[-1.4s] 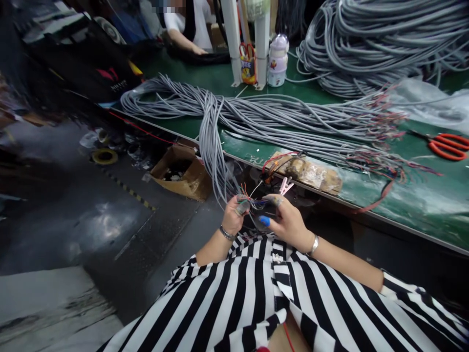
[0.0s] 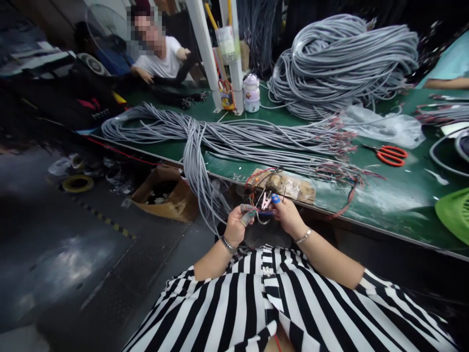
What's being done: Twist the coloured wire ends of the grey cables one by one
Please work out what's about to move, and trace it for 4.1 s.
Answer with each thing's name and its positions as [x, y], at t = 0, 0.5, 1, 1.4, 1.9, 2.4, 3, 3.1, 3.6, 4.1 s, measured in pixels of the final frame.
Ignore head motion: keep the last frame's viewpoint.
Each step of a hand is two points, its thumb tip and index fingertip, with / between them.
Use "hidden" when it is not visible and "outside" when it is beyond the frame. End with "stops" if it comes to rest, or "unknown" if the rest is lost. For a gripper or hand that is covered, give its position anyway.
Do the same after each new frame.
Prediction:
grey cable with coloured wire ends: [254, 211] [259, 215] [255, 227] [244, 230] [246, 221] [253, 230] [253, 223] [250, 225] [246, 237] [251, 237]
left hand: [255, 212]/[253, 211] [262, 214]/[260, 214] [252, 229]/[252, 228] [243, 230]/[243, 230] [245, 224]/[244, 222] [248, 235]/[252, 232] [248, 227]/[250, 226] [246, 229]/[248, 232] [241, 238]/[244, 239] [246, 239]/[247, 243]
right hand: [272, 194]/[271, 205] [272, 190]/[266, 202] [279, 196]/[270, 208] [271, 209]/[270, 217] [260, 230]/[255, 223] [264, 229]/[262, 229] [261, 233]/[261, 237] [262, 233]/[259, 235] [255, 239]/[247, 235] [262, 236]/[255, 237]

